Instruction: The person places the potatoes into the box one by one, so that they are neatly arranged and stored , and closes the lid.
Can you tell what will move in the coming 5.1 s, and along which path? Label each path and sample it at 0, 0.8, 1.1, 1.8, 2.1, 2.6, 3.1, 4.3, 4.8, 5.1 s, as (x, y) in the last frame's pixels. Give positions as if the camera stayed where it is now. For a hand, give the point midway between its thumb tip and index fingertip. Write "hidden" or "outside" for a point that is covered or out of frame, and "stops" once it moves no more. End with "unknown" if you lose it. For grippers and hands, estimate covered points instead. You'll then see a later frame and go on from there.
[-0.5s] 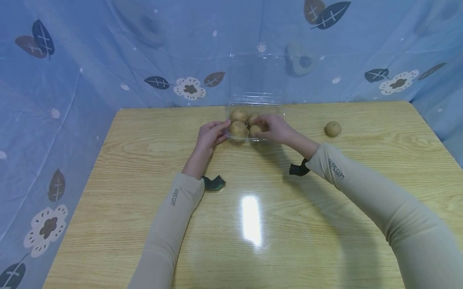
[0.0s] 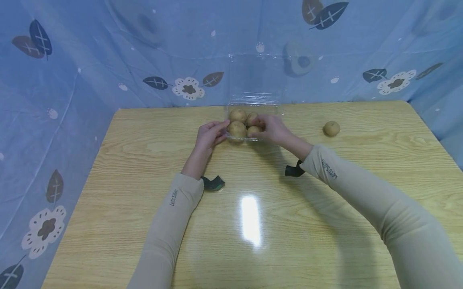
round brown potato: (331, 128) (331, 128) (331, 128) (331, 128) (331, 128) (331, 128) (331, 128) (327, 130) (299, 118) (272, 125)
right hand: (252, 131) (257, 124) (267, 131) (302, 145) (320, 144) (333, 138) (339, 123) (328, 125) (297, 117) (274, 125)

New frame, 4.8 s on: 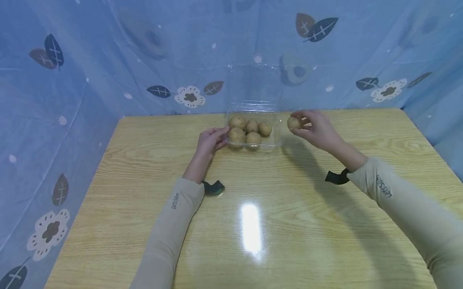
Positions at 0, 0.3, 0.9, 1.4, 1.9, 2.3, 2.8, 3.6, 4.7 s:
round brown potato: (294, 124) (269, 131) (266, 135) (267, 136) stops
left hand: (228, 129) (228, 129) (228, 129) (228, 129) (228, 129) (228, 129) (226, 120) (230, 79) (227, 140)
right hand: (293, 123) (271, 130) (266, 135) (267, 138) (269, 135) (269, 122) (287, 107) (293, 88) (283, 141)

